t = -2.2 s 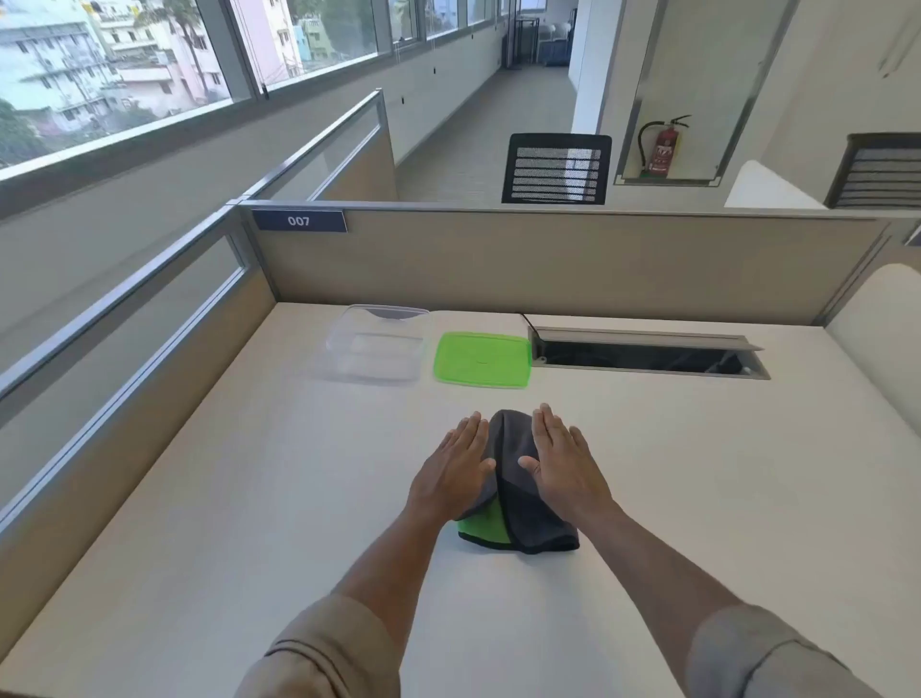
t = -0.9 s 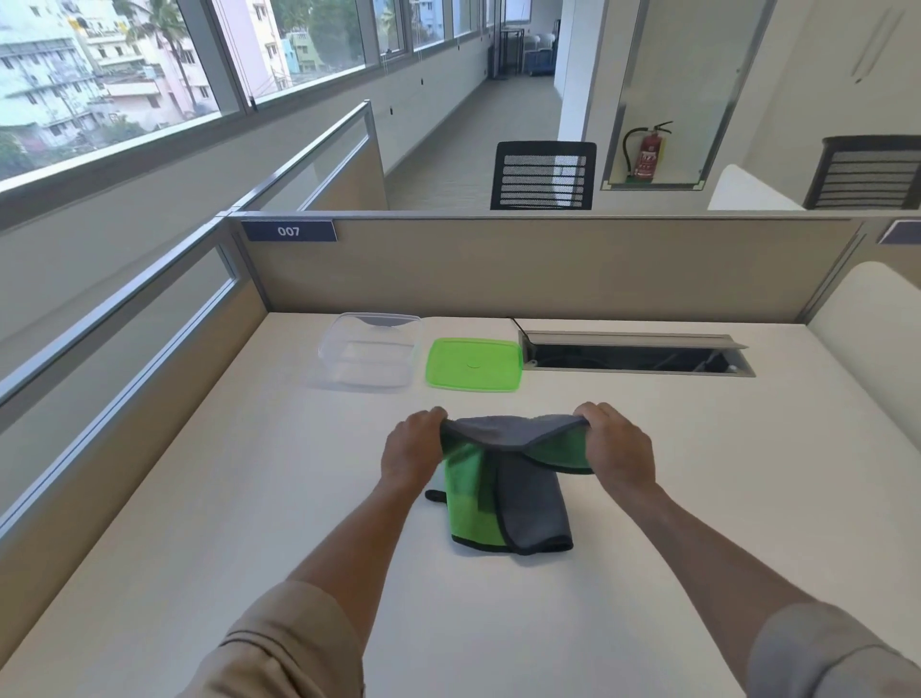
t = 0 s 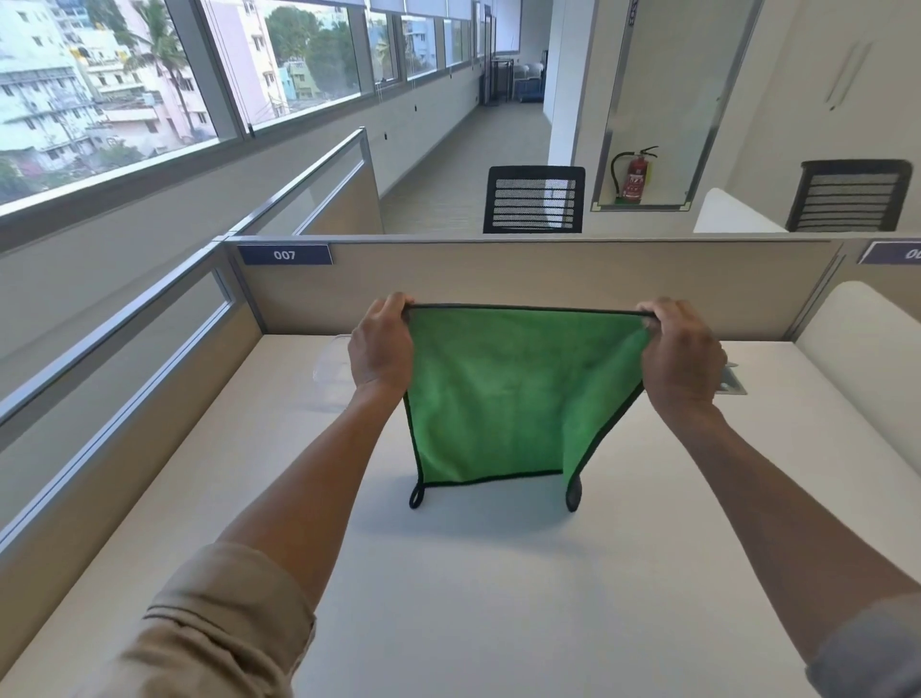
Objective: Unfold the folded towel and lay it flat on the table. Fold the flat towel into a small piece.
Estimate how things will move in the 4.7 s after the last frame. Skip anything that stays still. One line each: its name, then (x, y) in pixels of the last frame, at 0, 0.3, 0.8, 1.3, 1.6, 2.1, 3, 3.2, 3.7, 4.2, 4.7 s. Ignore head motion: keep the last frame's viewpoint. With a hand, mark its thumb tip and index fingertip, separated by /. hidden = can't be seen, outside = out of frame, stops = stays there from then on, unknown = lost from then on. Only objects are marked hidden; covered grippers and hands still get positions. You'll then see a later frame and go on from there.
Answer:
green and grey towel: (515, 389) (527, 370) (520, 482) (521, 517) (514, 499) (513, 490) (513, 497) (514, 497) (511, 493) (513, 490) (518, 489)
left hand: (394, 309)/(407, 306) (388, 292)/(402, 286) (389, 457)/(394, 445) (387, 485)/(397, 476) (391, 459)/(394, 455) (406, 441)/(404, 440) (421, 457)/(420, 437) (421, 456)/(420, 439) (423, 455)/(413, 447) (417, 456)/(387, 446) (421, 465)/(405, 474)
right hand: (664, 316)/(646, 309) (679, 302)/(658, 289) (672, 479)/(657, 468) (651, 515)/(648, 501) (625, 454)/(636, 455) (614, 447)/(619, 450) (490, 473)/(484, 475) (436, 490)/(438, 483) (404, 552)/(409, 514) (418, 514)/(410, 508) (436, 500)/(430, 491)

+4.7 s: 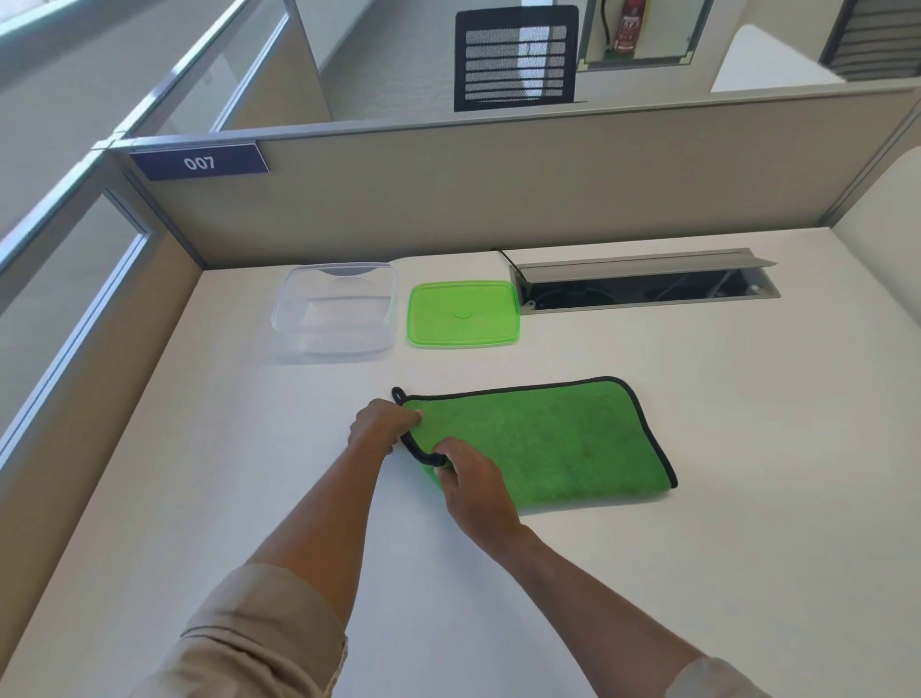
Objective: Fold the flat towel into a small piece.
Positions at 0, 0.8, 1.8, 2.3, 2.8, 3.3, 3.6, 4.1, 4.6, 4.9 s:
green and grey towel: (538, 443) (589, 441) (597, 441) (600, 439) (591, 439) (594, 441) (596, 444) (601, 438) (592, 410) (583, 413)
left hand: (421, 421)/(403, 431) (526, 342)/(506, 335) (629, 400)/(629, 398) (597, 484)/(586, 449) (563, 510)/(566, 470) (563, 485)/(561, 479) (562, 522)/(559, 469) (537, 456)/(533, 460) (527, 398)/(520, 424) (519, 403)/(516, 428)
right hand: (445, 468)/(437, 458) (567, 444)/(572, 429) (679, 494)/(670, 479) (641, 494)/(628, 450) (637, 510)/(619, 463) (667, 488)/(632, 463) (674, 485)/(645, 463) (650, 451)/(665, 436) (640, 388)/(656, 391) (630, 382)/(643, 385)

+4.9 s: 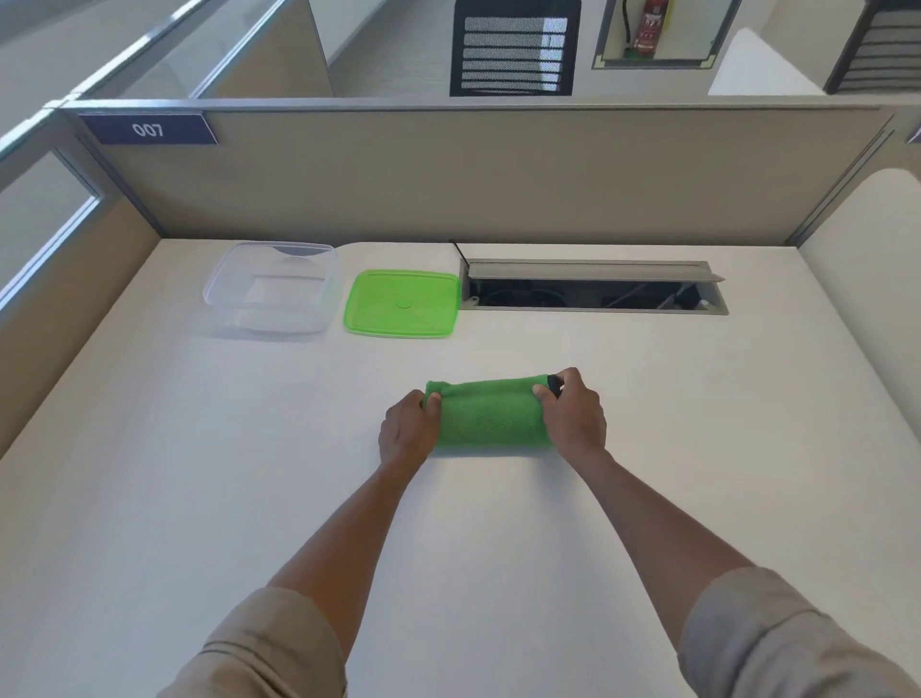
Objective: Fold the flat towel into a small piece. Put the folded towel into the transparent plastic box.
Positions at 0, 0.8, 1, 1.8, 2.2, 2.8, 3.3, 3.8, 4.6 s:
green and grey towel: (491, 413) (493, 410) (495, 411) (495, 415) (496, 422) (482, 436) (405, 405) (288, 320) (269, 269)
left hand: (430, 396)/(423, 421) (494, 425)/(492, 386) (485, 423)/(485, 383) (456, 412)/(422, 390) (463, 414)/(445, 426) (446, 436)/(444, 433) (363, 392)/(357, 410) (246, 309)/(244, 332) (234, 261)/(219, 272)
right hand: (541, 386)/(555, 391) (505, 401)/(506, 369) (486, 415)/(487, 384) (532, 418)/(571, 404) (530, 429)/(567, 423) (517, 446)/(538, 449) (451, 401)/(453, 418) (333, 318)/(342, 334) (299, 261)/(323, 251)

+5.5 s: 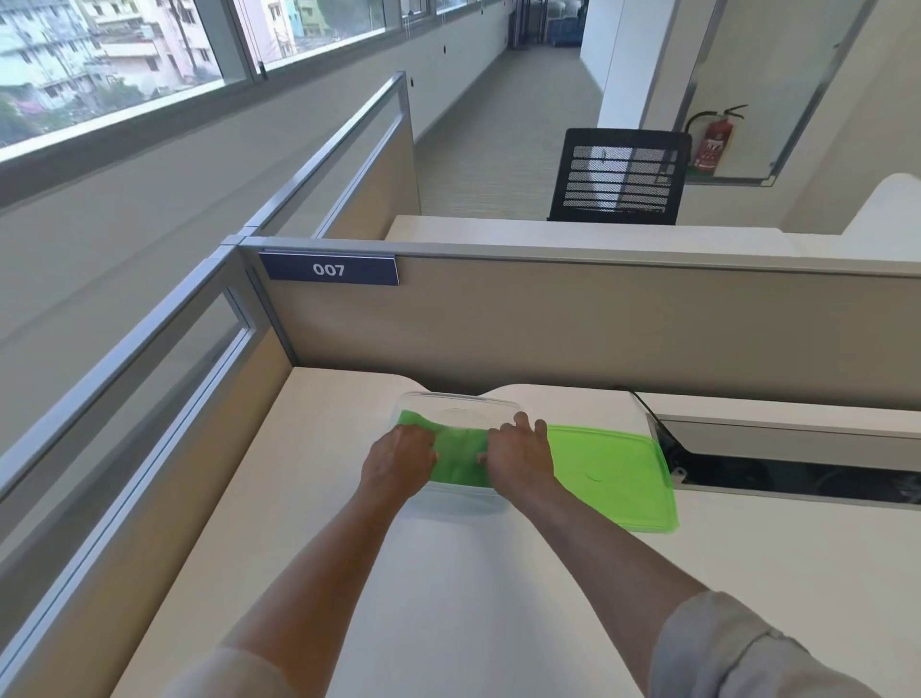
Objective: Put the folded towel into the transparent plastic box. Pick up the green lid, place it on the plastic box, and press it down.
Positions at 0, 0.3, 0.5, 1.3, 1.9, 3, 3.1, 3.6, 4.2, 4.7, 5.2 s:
green plastic lid: (602, 476) (602, 476) (602, 476) (602, 476) (599, 484) (589, 423) (557, 424) (463, 434) stops
left hand: (427, 452)/(424, 459) (427, 453)/(423, 458) (424, 452)/(419, 463) (561, 521)/(586, 505) (556, 513)/(575, 507) (526, 460)/(496, 377) (500, 460)/(470, 380) (416, 436)/(382, 393) (419, 432)/(387, 402) (421, 428)/(391, 398) (421, 430)/(390, 394)
right hand: (490, 452)/(497, 450) (494, 459)/(497, 451) (499, 461)/(497, 455) (629, 491)/(613, 470) (692, 546)/(668, 514) (683, 431)/(696, 422) (649, 427)/(666, 418) (511, 454)/(532, 416) (508, 438)/(531, 416) (512, 436)/(530, 406) (514, 434)/(530, 405)

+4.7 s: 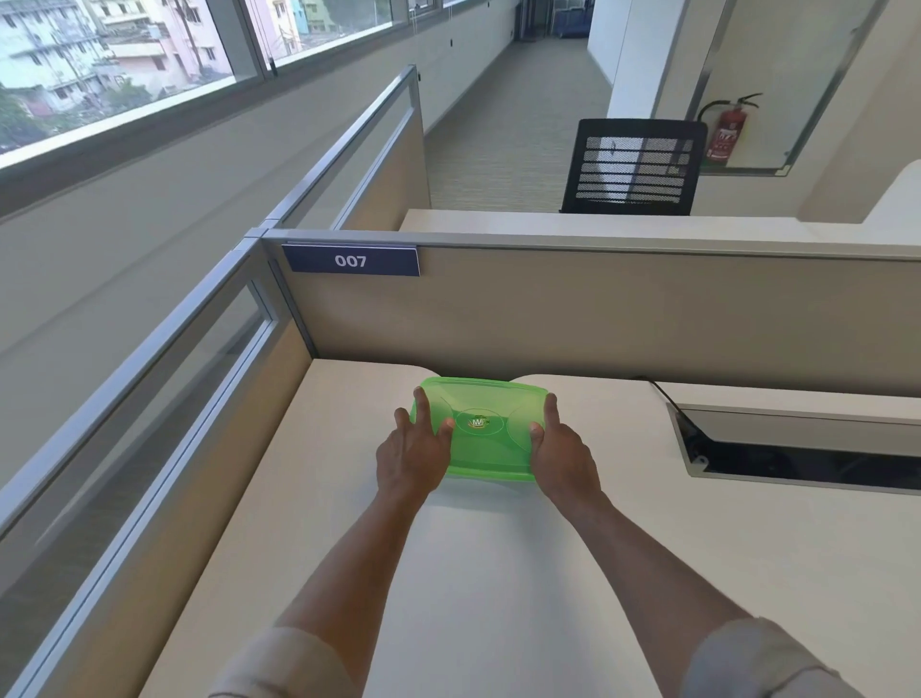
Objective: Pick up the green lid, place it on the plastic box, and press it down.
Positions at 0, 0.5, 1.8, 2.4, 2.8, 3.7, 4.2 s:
left hand: (447, 416)/(415, 387) (447, 419)/(414, 384) (432, 394)/(409, 396) (421, 372)/(416, 393) (420, 374)/(414, 393) (475, 429)/(458, 395) (475, 431)/(457, 396)
right hand: (537, 424)/(554, 395) (539, 423)/(554, 394) (539, 420)/(548, 389) (540, 420)/(549, 389) (538, 419)/(549, 388) (495, 430)/(509, 396) (495, 433)/(510, 398)

